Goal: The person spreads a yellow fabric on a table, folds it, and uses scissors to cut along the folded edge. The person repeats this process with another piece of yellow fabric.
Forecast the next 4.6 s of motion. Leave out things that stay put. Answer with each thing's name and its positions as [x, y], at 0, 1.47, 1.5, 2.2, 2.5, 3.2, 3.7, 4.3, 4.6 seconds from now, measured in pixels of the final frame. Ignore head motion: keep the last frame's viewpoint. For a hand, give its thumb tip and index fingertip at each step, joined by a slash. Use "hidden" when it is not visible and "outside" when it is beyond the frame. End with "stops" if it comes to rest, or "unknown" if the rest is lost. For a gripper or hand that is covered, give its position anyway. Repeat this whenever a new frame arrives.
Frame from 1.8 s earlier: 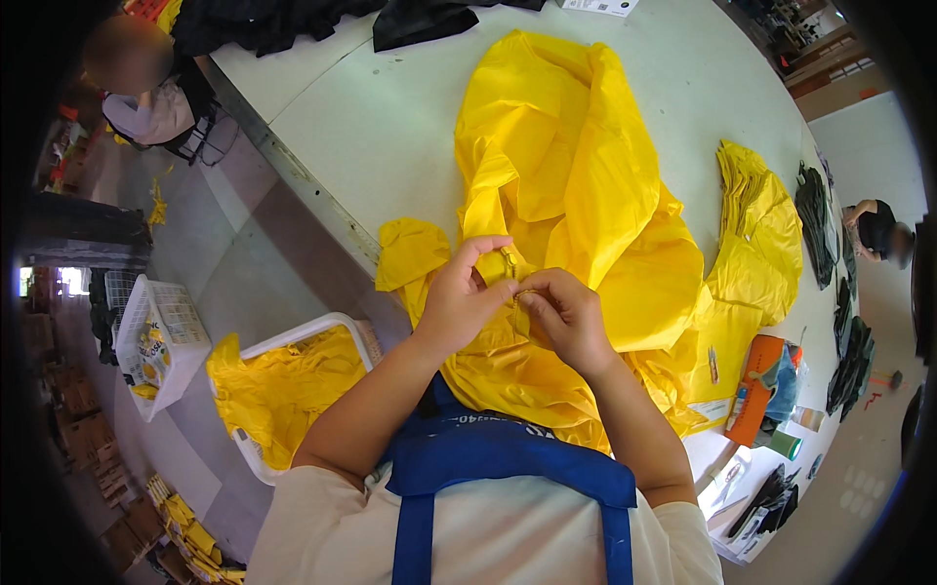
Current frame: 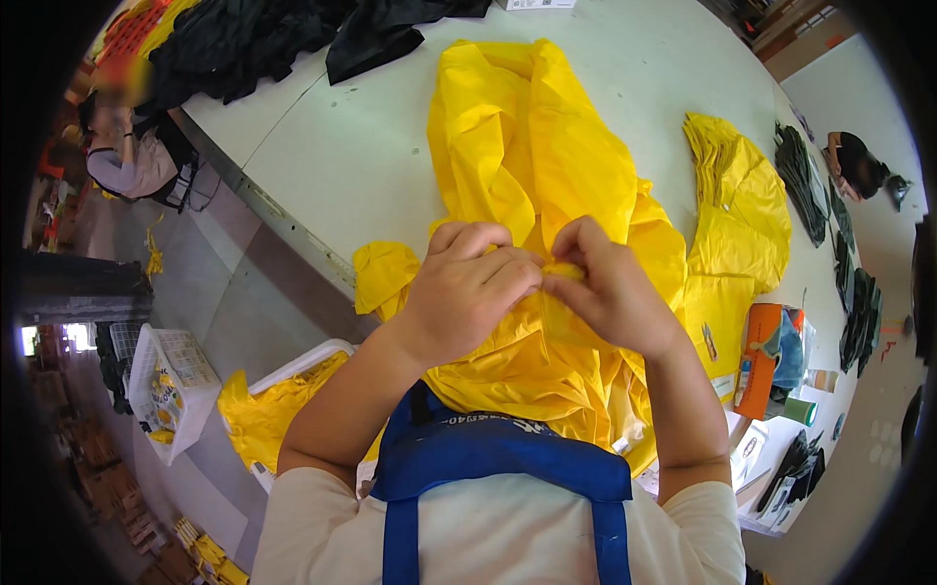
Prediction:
yellow rain jacket: [534, 241] [571, 269] [570, 268] [526, 259] [513, 265] [523, 286] [543, 271] [526, 275] [546, 293]
left hand: [527, 290]/[527, 280] [384, 60]/[403, 52] [388, 64]/[406, 55] [417, 81]/[432, 73] [460, 83]/[478, 63] [583, 59]/[607, 28] outside [585, 358]/[604, 341] [571, 364]/[576, 365]
right hand: [553, 275]/[569, 245] [726, 371]/[730, 357] [716, 369]/[723, 356] [517, 427]/[505, 412] [503, 233]/[500, 231] [564, 169]/[548, 189] [659, 408]/[653, 419] [628, 417]/[623, 426] [616, 395]/[623, 393]

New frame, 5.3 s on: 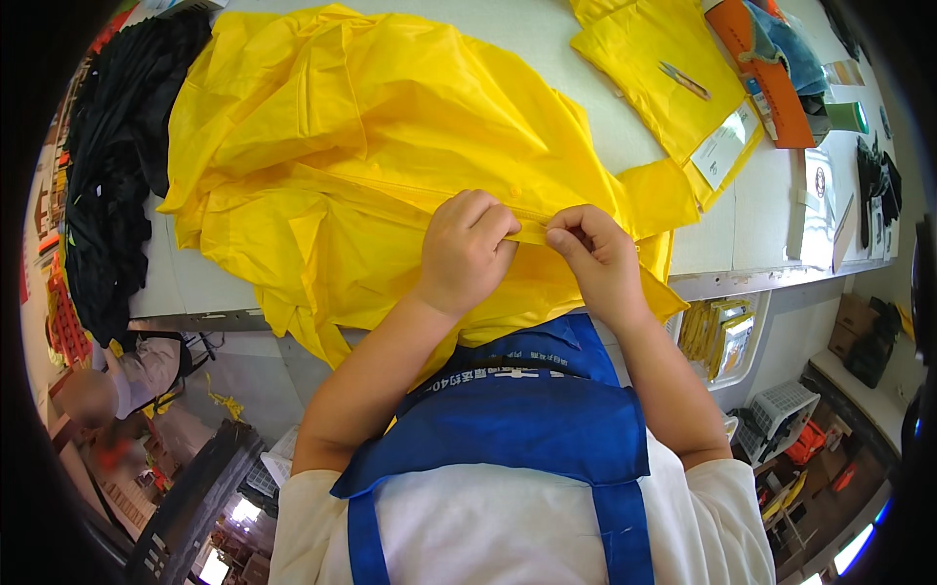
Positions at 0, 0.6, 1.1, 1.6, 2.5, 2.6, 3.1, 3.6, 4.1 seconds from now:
yellow rain jacket: [395, 183] [425, 171] [451, 170] [478, 169] [475, 165] [476, 165] [469, 172] [477, 173] [471, 179]
small metal thread scissors: [684, 80] [684, 80] [691, 84] [686, 198] [660, 215] [655, 217] [661, 249] [706, 234] [653, 261]
left hand: [505, 236]/[507, 231] [487, 233]/[493, 227] [619, 225]/[638, 214] [600, 220]/[623, 180] [595, 224]/[613, 179] [595, 223]/[613, 177] [603, 237]/[610, 173] [611, 248]/[639, 206] [623, 223]/[618, 227]
right hand: [550, 236]/[552, 234] [709, 229]/[699, 226] [697, 94]/[698, 78] [677, 201]/[679, 173] [648, 228]/[652, 206] [647, 230]/[651, 207] [644, 258]/[643, 253] [682, 247]/[684, 233] [633, 271]/[651, 262]

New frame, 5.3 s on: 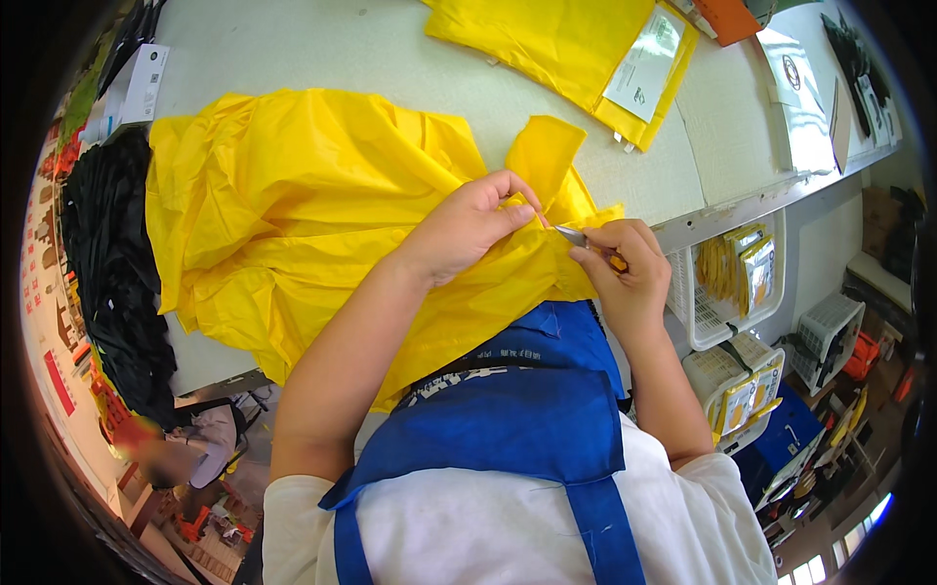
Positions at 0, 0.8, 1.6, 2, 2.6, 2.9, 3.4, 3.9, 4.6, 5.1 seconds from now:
yellow rain jacket: [359, 234] [338, 226] [349, 223] [351, 224] [350, 223] [349, 222] [337, 225] [341, 226] [332, 226] [325, 225]
small metal thread scissors: [590, 246] [605, 216] [612, 227] [578, 239] [580, 241] [589, 240] [640, 149] stops
left hand: [536, 211]/[538, 210] [555, 199]/[550, 178] [547, 195]/[538, 180] [545, 197]/[536, 184] [549, 203]/[539, 190] [551, 202]/[541, 186] [480, 256]/[476, 248] [487, 202]/[475, 198] [427, 208]/[422, 203] [433, 209]/[417, 207]
right hand: [572, 258]/[589, 238] [577, 219]/[588, 215] [594, 236]/[607, 228] [564, 249]/[585, 236] [567, 247]/[586, 237] [580, 240]/[597, 232] [597, 173]/[605, 180] [549, 208]/[551, 201] [551, 189]/[557, 168] [503, 198]/[495, 183]

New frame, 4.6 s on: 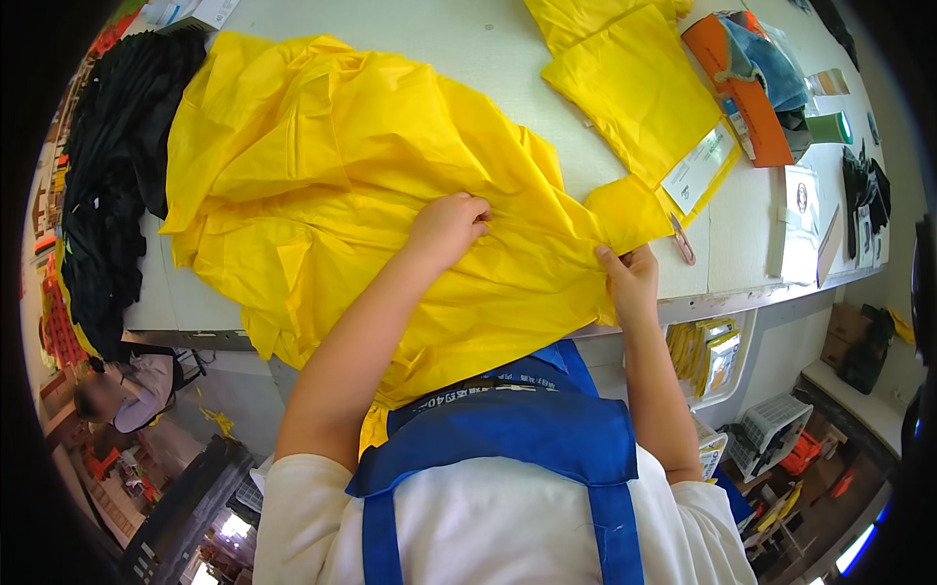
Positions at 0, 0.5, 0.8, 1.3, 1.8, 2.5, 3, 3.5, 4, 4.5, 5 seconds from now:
yellow rain jacket: [388, 212] [385, 208] [386, 213] [396, 214] [406, 217] [398, 214] [362, 222] [351, 236] [360, 232] [362, 218] [352, 226]
small metal thread scissors: [682, 240] [682, 240] [682, 240] [682, 237] [660, 223] [701, 225] [723, 226] stops
left hand: [485, 228]/[481, 222] [487, 230]/[473, 224] [493, 232]/[483, 217] [550, 252]/[543, 243] [542, 247]/[535, 246] [532, 253]/[526, 232] [579, 328]/[583, 287] [397, 311]/[371, 275] [285, 224]/[282, 204] [345, 223]/[339, 222] [301, 253]/[287, 243]
right hand: [600, 246]/[607, 231] [567, 243]/[569, 228] [553, 236]/[559, 234] [682, 234]/[696, 211] [624, 246]/[623, 225] [630, 225]/[633, 217] [433, 222]/[431, 195] [428, 208]/[433, 196] [449, 208]/[458, 200] [454, 208]/[465, 196] [455, 209]/[466, 197]

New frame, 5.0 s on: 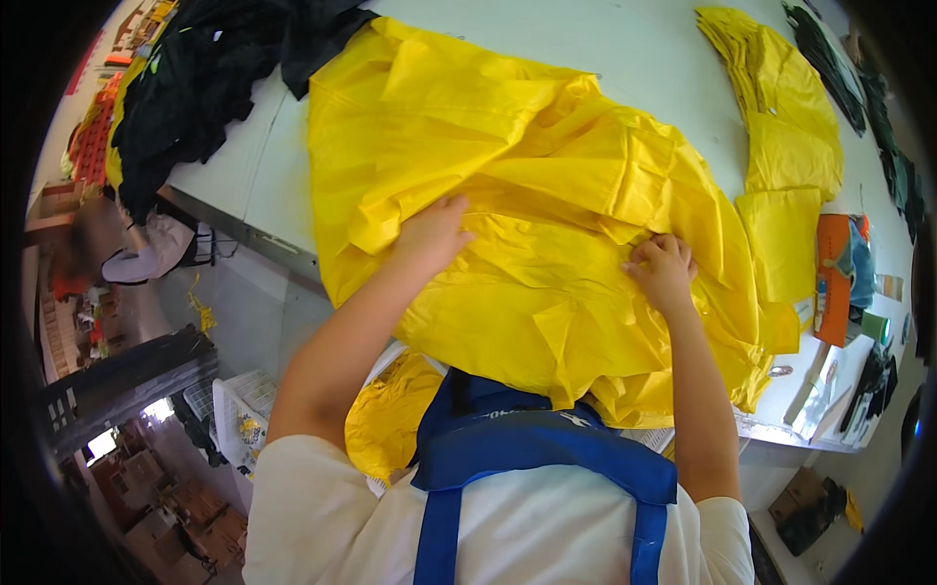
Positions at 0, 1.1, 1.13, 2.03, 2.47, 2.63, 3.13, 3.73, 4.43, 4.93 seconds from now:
yellow rain jacket: [534, 234] [473, 221] [469, 221] [457, 236] [449, 235] [450, 233] [434, 236] [442, 236] [540, 235] [570, 242]
left hand: [467, 229]/[457, 211] [384, 221]/[390, 209] [383, 226]/[389, 213] [411, 311]/[392, 262] [411, 327]/[393, 270] [417, 325]/[401, 278] [411, 321]/[383, 301] [411, 326]/[389, 316] [335, 280]/[324, 253] [595, 160]/[599, 159]
right hand: [626, 270]/[638, 265] [427, 258]/[411, 247] [427, 267]/[410, 256] [425, 301]/[419, 295] [435, 316]/[404, 309] [440, 322]/[410, 314] [435, 316]/[422, 312] [426, 325]/[421, 317] [693, 395]/[709, 388] [738, 424]/[746, 410]

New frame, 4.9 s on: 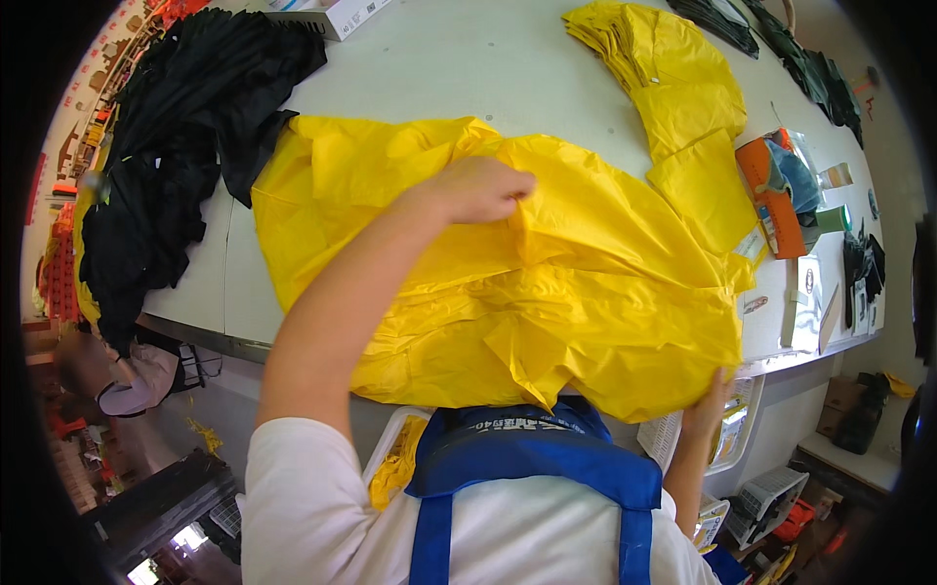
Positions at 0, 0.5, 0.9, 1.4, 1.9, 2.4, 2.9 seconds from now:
yellow rain jacket: [505, 271] [489, 271] [448, 307] [497, 278] [512, 304] [539, 301] [544, 301]
left hand: [500, 194]/[504, 191] [342, 342]/[329, 328] [221, 329]/[219, 307] [333, 282]/[321, 265] [131, 251]/[140, 233] [181, 311]/[180, 303] [208, 327]/[206, 323]
right hand: [727, 368]/[732, 353] [740, 345]/[748, 320] [880, 292]/[881, 272] [793, 303]/[806, 296] [736, 367]/[722, 348] [676, 344]/[686, 333] [614, 382]/[604, 371]

